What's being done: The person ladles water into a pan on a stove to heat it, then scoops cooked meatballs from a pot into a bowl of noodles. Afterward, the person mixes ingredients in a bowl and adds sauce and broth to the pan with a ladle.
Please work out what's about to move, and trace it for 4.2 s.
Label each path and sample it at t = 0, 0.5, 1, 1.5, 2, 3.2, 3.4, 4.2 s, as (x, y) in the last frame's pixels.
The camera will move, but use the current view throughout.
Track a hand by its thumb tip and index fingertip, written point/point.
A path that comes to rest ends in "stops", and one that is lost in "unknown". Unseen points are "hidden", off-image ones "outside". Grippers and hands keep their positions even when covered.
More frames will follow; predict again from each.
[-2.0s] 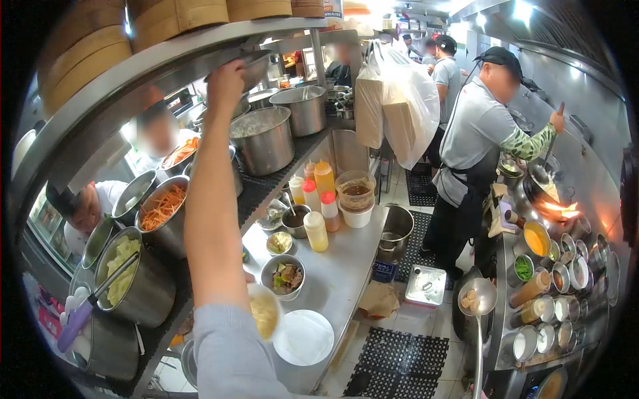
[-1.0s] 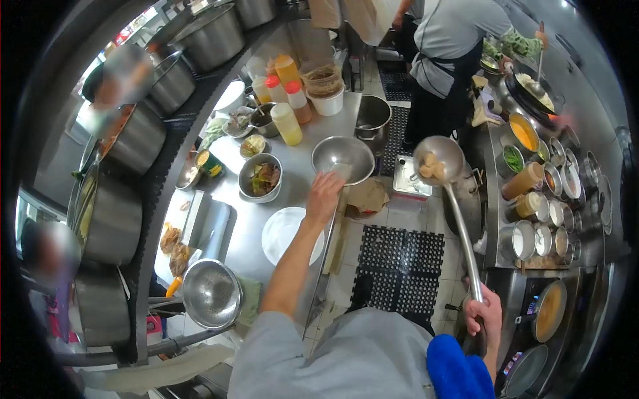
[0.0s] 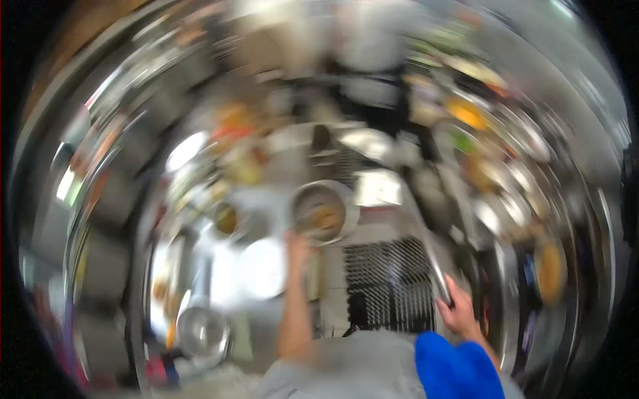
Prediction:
shallow steel mixing bowl: (324, 211) (466, 293) (502, 317) (506, 299) (524, 276) (540, 255) (539, 256) (532, 258)
long-handled steel ladle: (424, 239) (567, 308) (563, 303) (558, 305) (552, 308) (564, 308) (560, 307) (554, 301)
left hand: (304, 236)/(299, 232) (453, 304)/(450, 295) (490, 323)/(489, 321) (495, 309)/(493, 307) (515, 283)/(512, 280) (530, 258)/(528, 256) (529, 259)/(526, 257) (522, 261)/(519, 259)
right hand: (439, 300)/(447, 274) (550, 343)/(558, 334) (552, 331)/(552, 325) (546, 335)/(548, 326) (536, 348)/(541, 337) (548, 336)/(554, 330) (543, 332)/(547, 328) (539, 329)/(540, 321)

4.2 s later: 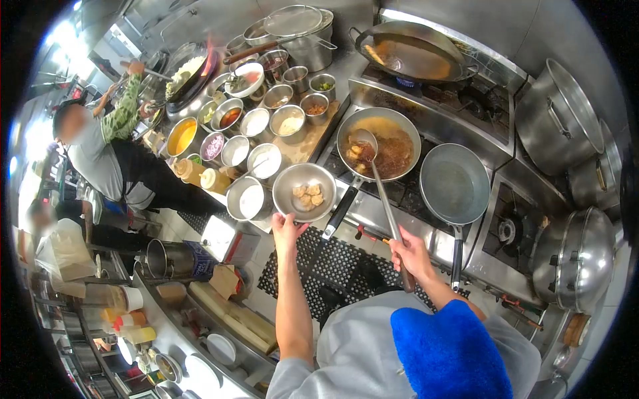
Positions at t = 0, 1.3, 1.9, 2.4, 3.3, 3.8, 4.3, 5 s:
shallow steel mixing bowl: (305, 193) (320, 182) (310, 178) (307, 184) (309, 185) (313, 181) (315, 177) (279, 243)
long-handled steel ladle: (382, 195) (391, 201) (403, 173) (384, 180) (384, 205) (372, 206) (417, 164) (395, 187)
left hand: (292, 212)/(289, 214) (307, 196)/(305, 197) (300, 200)/(298, 199) (296, 204)/(293, 204) (297, 205)/(295, 205) (302, 198)/(301, 197) (300, 199)/(297, 198) (270, 272)/(265, 269)
right hand: (391, 242)/(390, 228) (412, 264)/(413, 238) (417, 228)/(421, 205) (398, 227)/(401, 206) (406, 273)/(410, 246) (406, 275)/(407, 247) (428, 211)/(434, 192) (424, 217)/(417, 216)

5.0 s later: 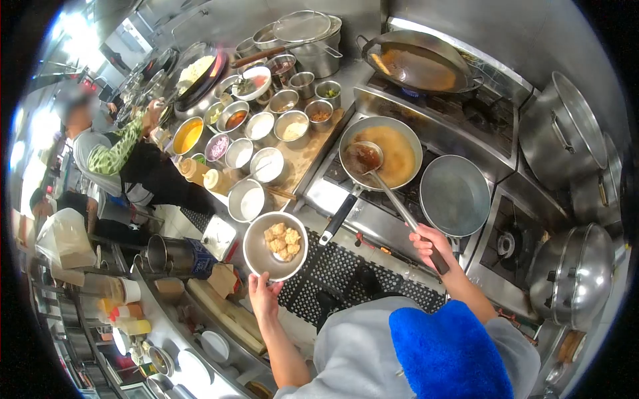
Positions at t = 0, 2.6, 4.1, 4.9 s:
shallow steel mixing bowl: (276, 246) (234, 386) (167, 390) outside
long-handled steel ladle: (392, 198) hidden (414, 212) (346, 320)
left hand: (265, 273)/(261, 271) outside outside outside
right hand: (420, 228)/(413, 227) (389, 234)/(388, 233) (428, 240)/(424, 224) (378, 347)/(392, 346)

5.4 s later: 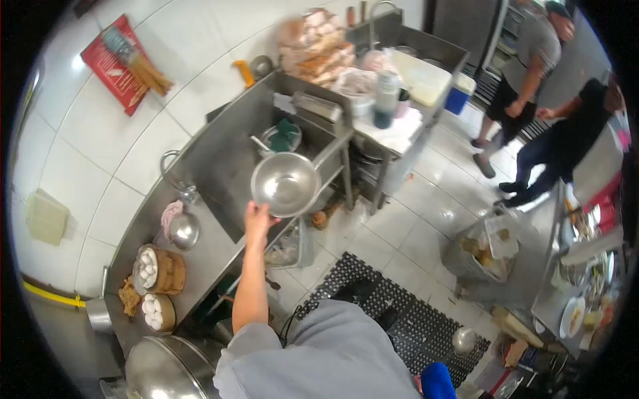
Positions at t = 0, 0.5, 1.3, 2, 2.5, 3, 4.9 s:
shallow steel mixing bowl: (286, 185) (246, 199) stops
long-handled steel ladle: (461, 349) (408, 310) (404, 306) (421, 340) (440, 381) outside hidden
left hand: (268, 203)/(266, 203) (230, 202)/(221, 199) (204, 157)/(207, 157) (203, 159)/(211, 158) (437, 279)/(437, 282) (461, 332)/(461, 329) unknown
right hand: (432, 364)/(426, 373) (403, 319)/(401, 328) (411, 308)/(407, 316) (404, 358)/(398, 363) (423, 376)/(424, 374) outside unknown

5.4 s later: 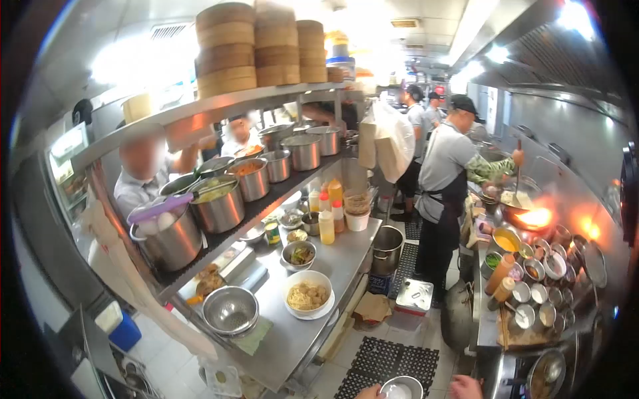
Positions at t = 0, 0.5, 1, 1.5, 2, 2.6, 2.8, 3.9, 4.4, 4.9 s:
small steel pot of white starch: (401, 390) outside outside hidden hidden hidden hidden hidden hidden hidden

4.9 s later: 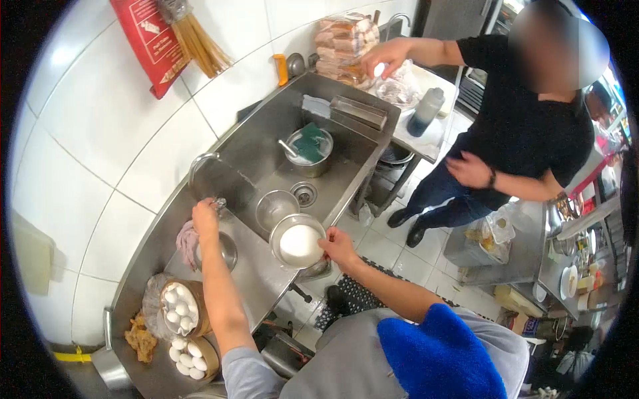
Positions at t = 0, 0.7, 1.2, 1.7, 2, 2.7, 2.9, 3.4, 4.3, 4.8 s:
small steel pot of white starch: (299, 241) (300, 241) (294, 237) (249, 179) (242, 174) (245, 176) (247, 178) (244, 176) (472, 280) (538, 342)
chrome faucet handle: (217, 204) (219, 206) (218, 205) (203, 210) (201, 209) (202, 208) (200, 206) (199, 194) (300, 232) hidden
left hand: (215, 204)/(212, 199) (215, 204)/(212, 200) (216, 205)/(215, 200) (210, 206)/(214, 206) (211, 207)/(214, 207) (215, 207)/(217, 205) (214, 205)/(215, 207) (210, 200)/(211, 202) (438, 248)/(434, 247) (536, 322)/(531, 322)
right hand: (318, 240)/(326, 242) (319, 240)/(327, 242) (314, 235)/(320, 236) (266, 179)/(271, 179) (259, 174)/(263, 173) (262, 175)/(266, 175) (262, 176)/(268, 176) (261, 177)/(267, 176) (482, 290)/(485, 294) (533, 353)/(531, 358)

